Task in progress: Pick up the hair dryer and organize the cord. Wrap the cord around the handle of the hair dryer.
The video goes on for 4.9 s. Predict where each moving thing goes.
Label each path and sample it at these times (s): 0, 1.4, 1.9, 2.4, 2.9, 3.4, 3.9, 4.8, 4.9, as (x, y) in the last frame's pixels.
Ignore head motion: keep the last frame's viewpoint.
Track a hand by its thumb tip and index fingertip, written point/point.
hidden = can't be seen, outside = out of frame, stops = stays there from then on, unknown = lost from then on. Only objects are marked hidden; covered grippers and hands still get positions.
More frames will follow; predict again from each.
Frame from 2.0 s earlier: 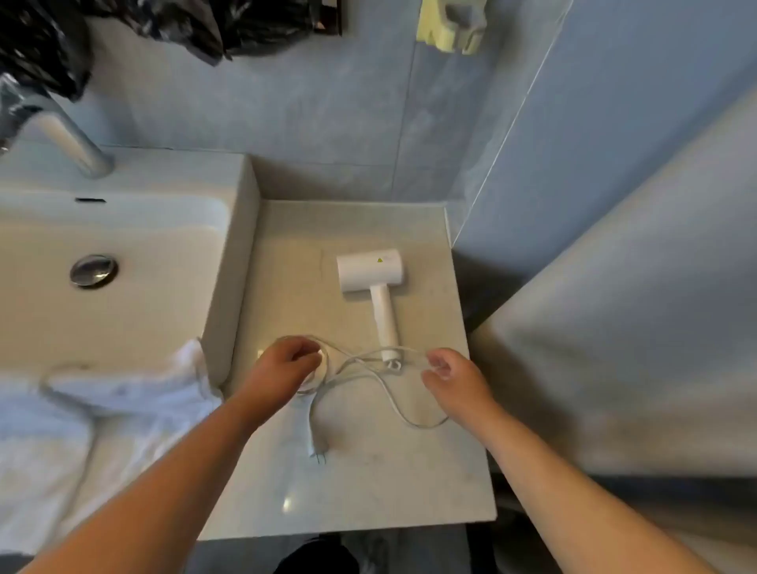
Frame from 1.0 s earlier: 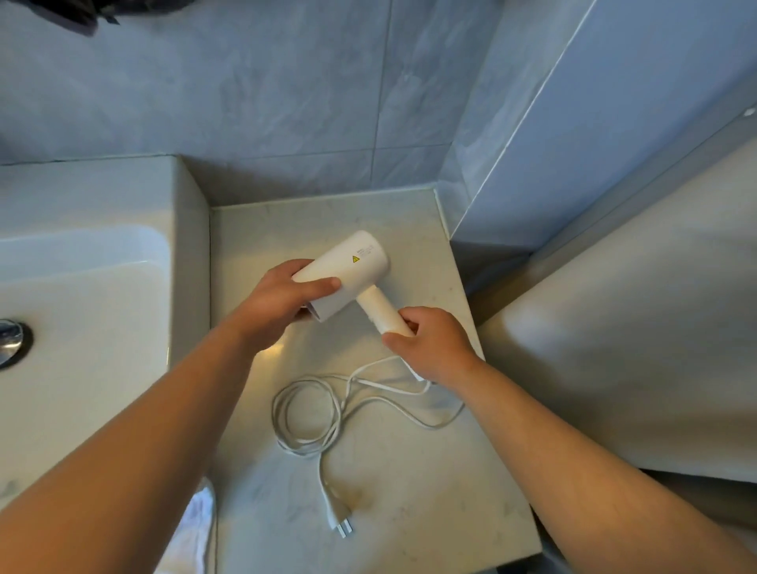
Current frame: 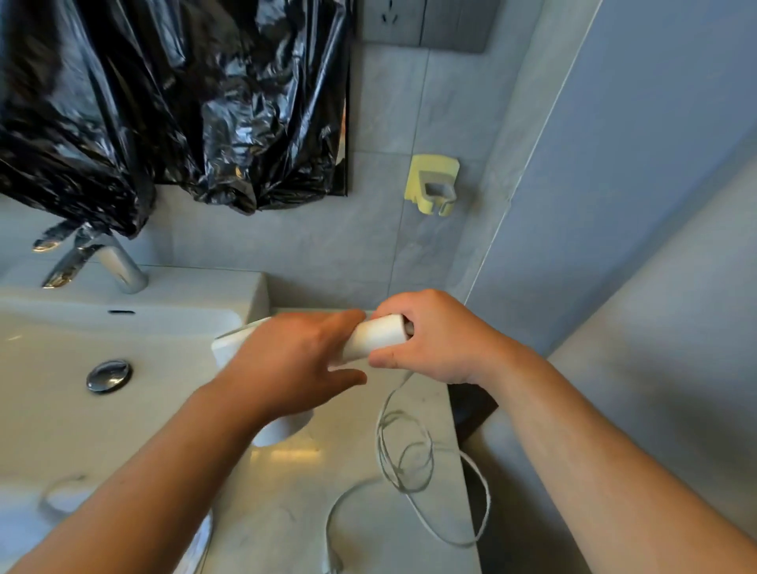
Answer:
white hair dryer with cord: (302, 361) (279, 355) (210, 251) (262, 278) (356, 263) (391, 257) (371, 238) (371, 266) (351, 286)
left hand: (364, 376)/(363, 318) (297, 250)/(311, 204) (183, 139)/(159, 120) (248, 180)/(222, 165) (276, 203)/(251, 189) (310, 270)/(315, 300) (303, 270)/(332, 292) (358, 264)/(310, 192) (388, 249)/(323, 142)
right hand: (365, 360)/(369, 334) (356, 300)/(343, 320) (412, 335)/(421, 347) (312, 309)/(307, 294) (383, 235)/(396, 238) (408, 195)/(403, 211) (383, 295)/(393, 314) (380, 267)/(376, 276) (364, 276)/(361, 282)

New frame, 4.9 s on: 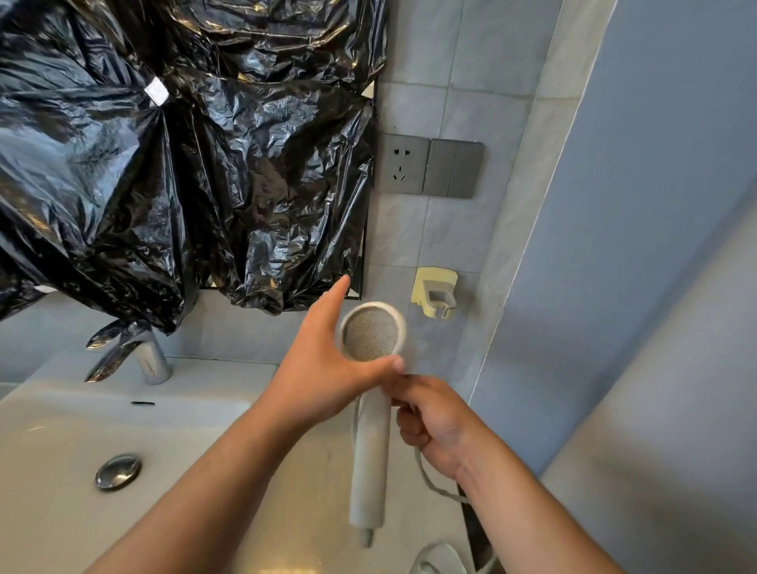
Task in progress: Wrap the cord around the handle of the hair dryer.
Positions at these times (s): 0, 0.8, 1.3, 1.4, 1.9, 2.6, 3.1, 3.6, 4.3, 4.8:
white hair dryer with cord: (375, 396) (369, 416) (379, 377) (374, 355) (360, 329) (356, 365) (361, 364) (347, 323) (359, 363) (359, 371)
left hand: (404, 365)/(352, 277) (378, 403)/(339, 359) (370, 370)/(366, 363) (364, 349)/(361, 350) (353, 320)/(311, 309) (345, 357)/(321, 320) (352, 355)/(345, 320) (340, 312)/(303, 307) (353, 352)/(328, 305) (358, 360)/(341, 316)
right hand: (381, 381)/(378, 386) (362, 394)/(380, 413) (390, 362)/(393, 365) (395, 376)/(385, 373) (372, 398)/(359, 402) (391, 335)/(402, 328) (379, 321)/(392, 325) (385, 373)/(371, 356) (406, 341)/(401, 334) (385, 341)/(402, 335)

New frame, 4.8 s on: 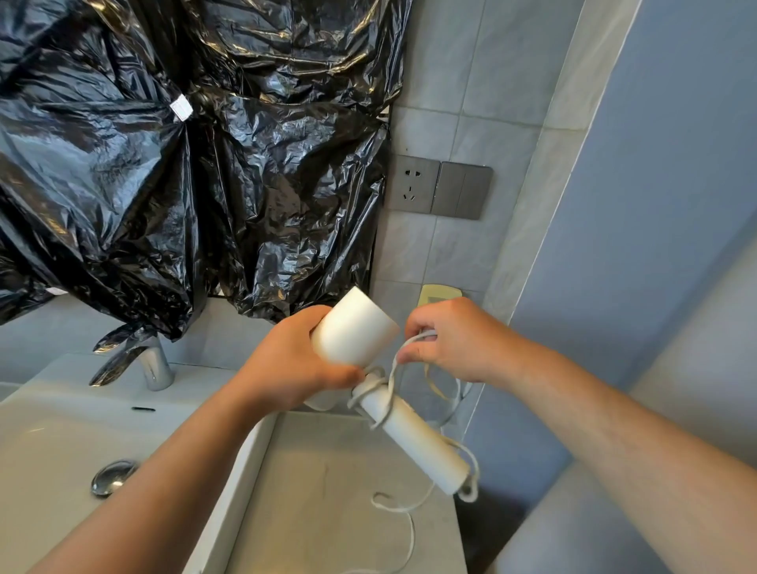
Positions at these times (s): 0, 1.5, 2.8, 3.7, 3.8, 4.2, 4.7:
white hair dryer with cord: (367, 386) (362, 380) (350, 334) (347, 388) (350, 375) (346, 323) (335, 351)
left hand: (366, 376)/(350, 331) (360, 366)/(343, 327) (343, 326)/(322, 328) (342, 374)/(338, 335) (344, 365)/(340, 335) (337, 314)/(320, 316) (331, 341)/(303, 299)
right hand: (392, 357)/(410, 352) (382, 390)/(408, 363) (367, 389)/(360, 384) (375, 370)/(390, 366) (376, 357)/(386, 368) (360, 387)/(361, 403) (379, 357)/(381, 373)

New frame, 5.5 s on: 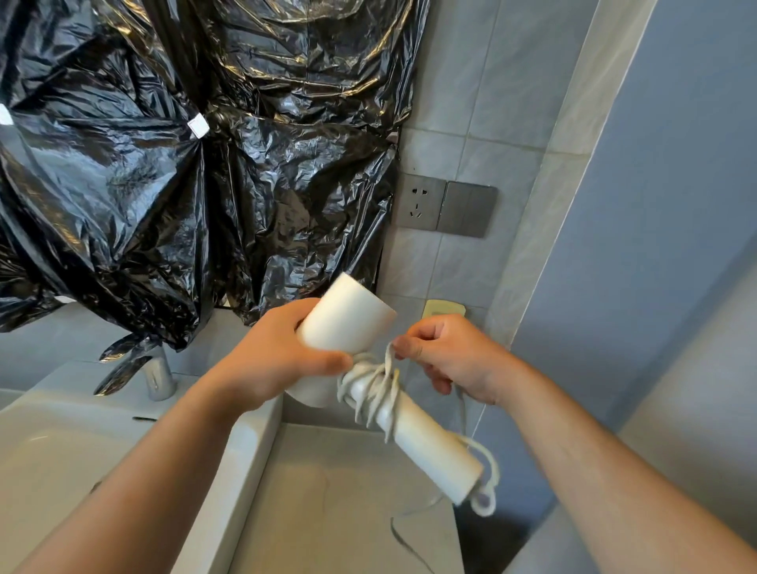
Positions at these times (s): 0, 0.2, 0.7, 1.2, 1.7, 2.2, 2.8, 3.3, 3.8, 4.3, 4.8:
white hair dryer with cord: (358, 375) (364, 351) (340, 351) (352, 384) (347, 332) (331, 327) (347, 353) (344, 324) (349, 346) (361, 383) (364, 350)
left hand: (350, 365)/(348, 326) (356, 348)/(346, 329) (336, 345)/(301, 316) (344, 376)/(334, 327) (340, 327)/(325, 310) (324, 319)/(283, 295) (341, 344)/(326, 296) (338, 314)/(313, 311) (346, 345)/(311, 304) (356, 376)/(351, 323) (355, 345)/(352, 330)
right hand: (385, 340)/(398, 356) (389, 370)/(392, 377) (387, 408)/(388, 424) (391, 370)/(406, 366) (401, 362)/(402, 383) (373, 388)/(364, 402) (396, 343)/(400, 341) (384, 375)/(366, 362) (377, 389)/(398, 408) (379, 381)/(387, 362) (393, 373)/(393, 384)

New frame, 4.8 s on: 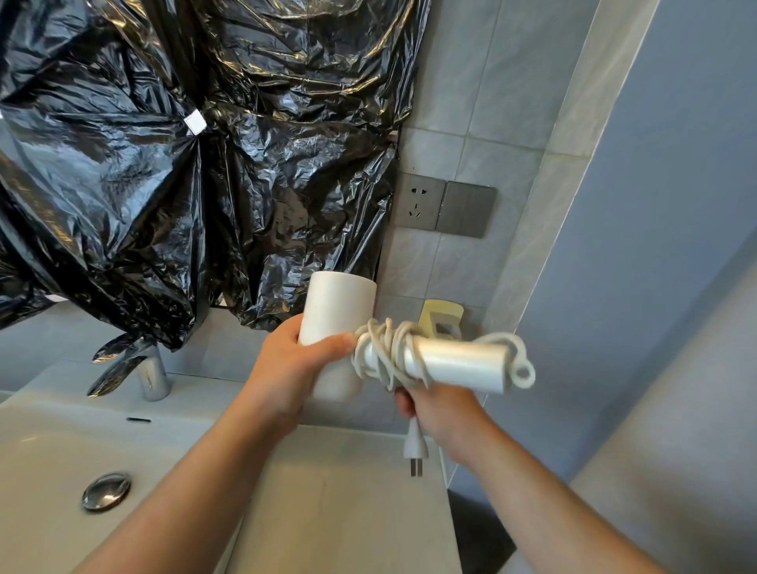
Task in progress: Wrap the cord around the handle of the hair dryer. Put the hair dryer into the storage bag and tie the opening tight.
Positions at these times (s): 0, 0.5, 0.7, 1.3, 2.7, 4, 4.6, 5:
white hair dryer with cord: (365, 352) (365, 347) (385, 353) (371, 421) (370, 392) (389, 421) (392, 421) (395, 426)
left hand: (356, 346)/(352, 331) (369, 361)/(321, 343) (356, 380)/(326, 352) (395, 414)/(379, 380) (392, 382)/(374, 346) (372, 361)/(369, 373) (385, 371)/(375, 372) (385, 370)/(375, 374)
right hand: (393, 375)/(394, 386) (393, 336)/(377, 351) (413, 334)/(398, 341) (370, 369)/(381, 397) (425, 355)/(410, 349) (391, 372)/(389, 357) (382, 393)/(388, 365) (384, 396)/(393, 326)

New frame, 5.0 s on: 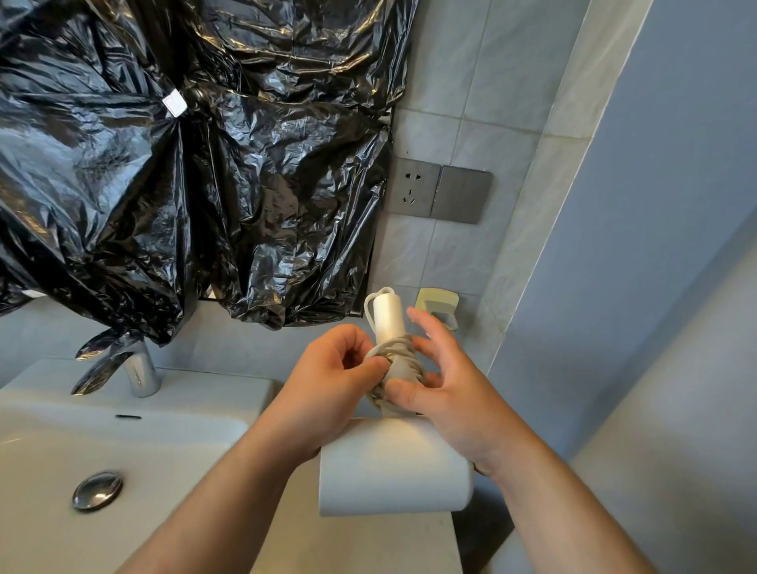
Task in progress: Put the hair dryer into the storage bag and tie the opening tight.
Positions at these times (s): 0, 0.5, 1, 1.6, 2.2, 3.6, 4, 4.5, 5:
white hair dryer with cord: (395, 419) (395, 424) (391, 422) (389, 421) (391, 427) (384, 457) outside outside outside
left hand: (383, 363)/(374, 367) (392, 376)/(388, 368) (390, 377)/(394, 369) (387, 353)/(405, 371) (390, 357)/(404, 369) (245, 409)/(257, 421) outside outside outside
right hand: (383, 389)/(391, 317) (370, 389)/(385, 358) (396, 380)/(398, 359) (395, 400)/(399, 366) (393, 398)/(393, 367) (445, 418)/(401, 425) (296, 508)/(255, 523) outside outside

